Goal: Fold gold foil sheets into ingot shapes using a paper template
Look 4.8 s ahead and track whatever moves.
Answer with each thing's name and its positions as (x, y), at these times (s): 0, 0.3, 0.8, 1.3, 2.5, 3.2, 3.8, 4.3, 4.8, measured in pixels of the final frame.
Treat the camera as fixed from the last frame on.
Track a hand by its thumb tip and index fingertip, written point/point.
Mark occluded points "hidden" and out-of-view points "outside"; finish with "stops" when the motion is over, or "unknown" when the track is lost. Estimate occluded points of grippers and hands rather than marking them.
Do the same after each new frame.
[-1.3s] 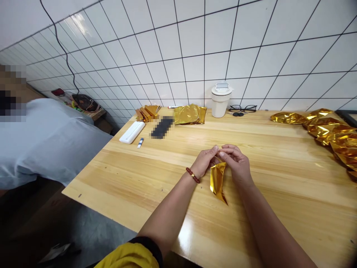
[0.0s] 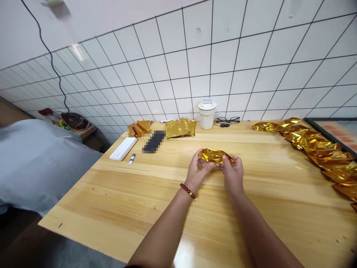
folded gold foil ingot: (215, 156) (211, 160) (211, 159) (209, 160) stops
left hand: (211, 161)/(205, 149) (203, 156)/(206, 153) (202, 155)/(204, 152) (199, 154)/(200, 150) (196, 153)/(199, 151) (200, 155)/(201, 151) (198, 154)/(201, 153) stops
right hand: (225, 155)/(229, 156) (221, 156)/(216, 155) (215, 159)/(214, 154) (211, 162)/(213, 154) (214, 161)/(212, 152) (219, 158)/(214, 153) (216, 160)/(210, 156) (214, 160)/(213, 154) (219, 158)/(213, 155)

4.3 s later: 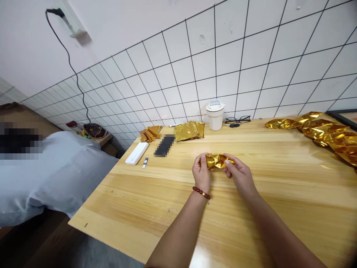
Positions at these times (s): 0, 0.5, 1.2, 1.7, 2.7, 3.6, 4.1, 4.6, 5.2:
folded gold foil ingot: (218, 161) (219, 162) (217, 163) (218, 162) (213, 155) (221, 160) (218, 162) (223, 161) (221, 163)
left hand: (204, 155)/(209, 155) (207, 155)/(211, 155) (205, 155)/(210, 155) (205, 155)/(209, 154) (215, 158)/(214, 153) (211, 155)/(213, 151) (209, 155)/(210, 151) (213, 157)/(218, 155) (210, 156)/(217, 157)
right hand: (225, 161)/(223, 154) (230, 158)/(224, 156) (225, 163)/(222, 156) (228, 159)/(222, 157) (226, 161)/(224, 155) (231, 157)/(225, 156) (227, 160)/(222, 157) (233, 155)/(227, 156) (229, 158)/(225, 160)

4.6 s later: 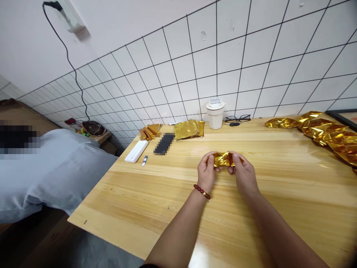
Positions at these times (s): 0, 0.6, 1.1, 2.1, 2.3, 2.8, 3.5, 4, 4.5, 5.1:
folded gold foil ingot: (223, 159) (221, 161) (221, 161) (220, 161) (222, 161) (222, 161) (219, 158) (215, 155) (218, 161) (221, 168)
left hand: (213, 155)/(218, 153) (210, 154)/(216, 155) (210, 154)/(216, 156) (210, 154)/(214, 154) (213, 154)/(215, 152) (212, 154)/(216, 154) (207, 153)/(210, 152) (197, 151)/(203, 146) unknown
right hand: (233, 154)/(227, 154) (229, 156)/(225, 158) (228, 158)/(224, 158) (230, 156)/(224, 154) (230, 155)/(224, 156) (229, 156)/(224, 158) (231, 156)/(227, 152) (230, 156)/(225, 155) (225, 160)/(218, 164) (230, 156)/(230, 156)

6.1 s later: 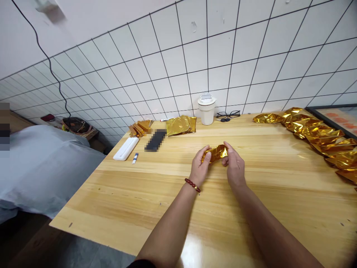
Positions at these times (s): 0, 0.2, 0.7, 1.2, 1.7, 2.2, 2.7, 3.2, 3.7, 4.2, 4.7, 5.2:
left hand: (210, 153)/(211, 146) (208, 152)/(210, 147) (206, 150)/(208, 146) (203, 149)/(213, 146) (206, 150)/(207, 148) (210, 153)/(205, 142) (207, 151)/(205, 142) (205, 150)/(207, 150) (201, 149)/(205, 148) stops
right hand: (229, 150)/(225, 142) (228, 148)/(223, 143) (219, 150)/(226, 141) (228, 148)/(225, 146) (222, 150)/(218, 148) (226, 148)/(223, 147) (224, 149)/(221, 145) (218, 151)/(219, 153) (218, 153)/(214, 150) (218, 155)/(213, 151) (218, 156)/(214, 148) (220, 156)/(218, 147)

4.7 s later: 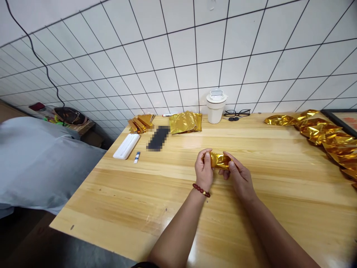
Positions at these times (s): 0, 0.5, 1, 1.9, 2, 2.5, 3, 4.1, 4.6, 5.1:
folded gold foil ingot: (220, 161) (221, 161) (221, 160) (222, 159) (221, 160) (221, 159) (195, 145) (220, 167) (222, 156) (211, 151)
left hand: (209, 153)/(211, 151) (210, 155)/(214, 151) (206, 153)/(210, 150) (207, 153)/(211, 150) (207, 152)/(211, 150) (215, 151)/(214, 152) (191, 145)/(192, 148) (216, 158)/(210, 148) (213, 153)/(210, 146) (203, 147)/(204, 145)
right hand: (230, 163)/(223, 152) (231, 163)/(228, 151) (227, 165)/(232, 150) (230, 162)/(226, 154) (227, 163)/(224, 154) (230, 159)/(226, 154) (214, 172)/(212, 174) (217, 161)/(218, 152) (225, 149)/(226, 146) (219, 150)/(214, 148)

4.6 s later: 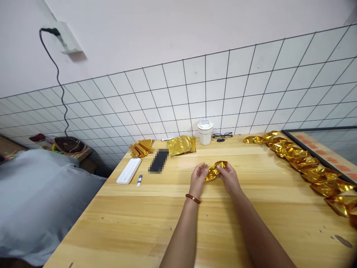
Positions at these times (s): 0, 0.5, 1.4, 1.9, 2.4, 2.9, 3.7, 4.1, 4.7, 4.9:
folded gold foil ingot: (215, 171) (207, 168) (207, 168) (207, 169) (208, 169) (208, 169) (209, 168) (206, 169) (211, 169) (209, 168)
left hand: (208, 169)/(205, 164) (199, 165)/(200, 164) (201, 165)/(201, 162) (199, 165)/(201, 162) (198, 165)/(202, 163) (197, 165)/(199, 162) (206, 168)/(205, 163) (212, 170)/(202, 163) (213, 171)/(208, 163) (205, 168)/(205, 163)
right hand: (217, 165)/(218, 163) (212, 166)/(209, 166) (212, 166)/(209, 163) (213, 166)/(209, 166) (216, 164)/(210, 164) (215, 164)/(211, 163) (218, 164)/(212, 163) (216, 166)/(211, 165) (220, 162)/(215, 161) (217, 164)/(213, 163)

